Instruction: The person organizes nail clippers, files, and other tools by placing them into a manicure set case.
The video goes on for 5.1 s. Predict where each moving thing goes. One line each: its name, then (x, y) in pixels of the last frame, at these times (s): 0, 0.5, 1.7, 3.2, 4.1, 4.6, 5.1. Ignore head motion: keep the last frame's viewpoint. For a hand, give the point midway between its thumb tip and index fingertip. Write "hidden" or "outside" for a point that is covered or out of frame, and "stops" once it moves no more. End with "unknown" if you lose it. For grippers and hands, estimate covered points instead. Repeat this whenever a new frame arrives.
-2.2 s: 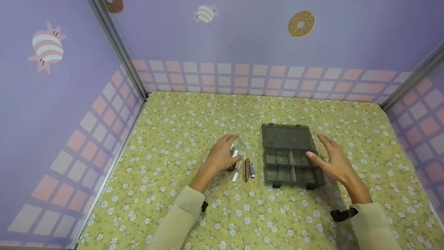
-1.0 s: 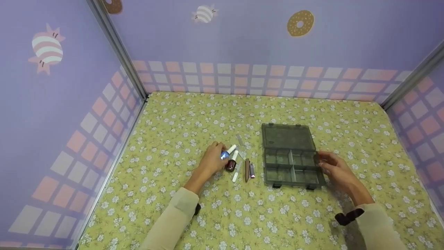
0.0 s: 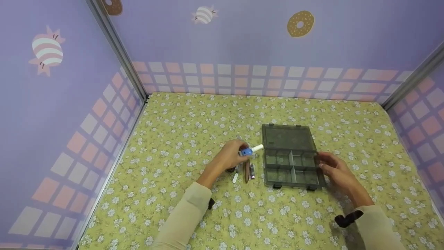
blue nail polish bottle with white cap: (250, 150) (276, 153) (277, 160) stops
dark red nail polish bottle with white cap: (231, 169) (231, 169) (231, 169) (233, 161) (233, 158) (236, 158) (258, 153)
left hand: (248, 150) (272, 152) (275, 155) (235, 157) (231, 156) (234, 156) (256, 152)

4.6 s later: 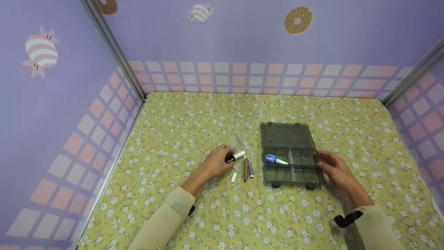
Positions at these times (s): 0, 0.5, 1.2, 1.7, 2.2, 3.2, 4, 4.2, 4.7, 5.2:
dark red nail polish bottle with white cap: (234, 157) (257, 152) (277, 154) (278, 161) stops
clear plastic stick: (230, 150) (230, 150) (230, 150) (230, 150) (230, 150) (229, 149) (229, 149) (228, 149) (232, 146) (233, 139)
left hand: (233, 156) (254, 151) (274, 152) (274, 152) (248, 141) (226, 148) (224, 149) (224, 149) (225, 146) (225, 139)

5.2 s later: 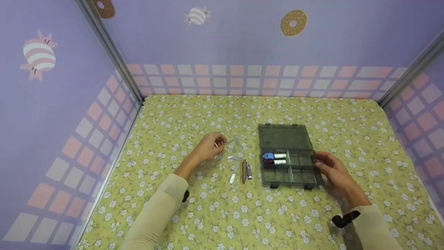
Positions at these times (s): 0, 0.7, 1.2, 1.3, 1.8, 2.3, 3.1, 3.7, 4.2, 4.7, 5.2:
clear plastic stick: (231, 141) (260, 145) (290, 150) (294, 151) (307, 156) (308, 158) (302, 161) stops
left hand: (224, 141) (252, 145) (281, 148) (284, 149) (296, 153) (298, 156) (292, 155) (253, 147) (234, 148) (230, 151) (230, 151)

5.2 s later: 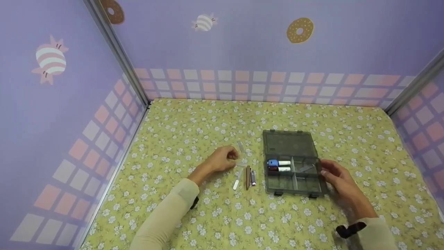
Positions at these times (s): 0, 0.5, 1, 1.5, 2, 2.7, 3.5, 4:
clear plastic stick: (241, 162) (241, 163) (241, 164) (240, 164) (241, 164) (253, 158) (280, 157) (302, 159)
left hand: (234, 157) (234, 158) (236, 159) (234, 161) (234, 160) (247, 156) (272, 155) (294, 157)

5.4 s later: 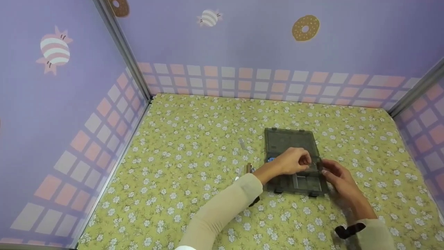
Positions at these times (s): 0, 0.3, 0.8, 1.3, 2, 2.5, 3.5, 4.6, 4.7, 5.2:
clear plastic stick: (243, 144) (243, 144) (243, 144) (243, 144) (243, 144) (244, 143) (264, 144) (312, 160) (313, 161) (314, 163)
left hand: (306, 162) (298, 161) (276, 147) (257, 142) (245, 140) (242, 144) (256, 143) (302, 158) (303, 158) (305, 161)

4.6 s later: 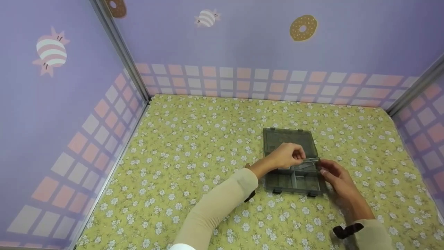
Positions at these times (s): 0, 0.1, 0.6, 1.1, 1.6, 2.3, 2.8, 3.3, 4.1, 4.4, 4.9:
slim brown manicure tool: (247, 166) (247, 166) (247, 166) (247, 166) (247, 166) (247, 166) (247, 166) (247, 175) (249, 176) (249, 175) (245, 177)
left hand: (301, 158) (302, 158) (303, 161) (303, 160) (289, 152) (265, 147) (256, 155) (249, 163) (243, 167) (241, 168) (237, 171)

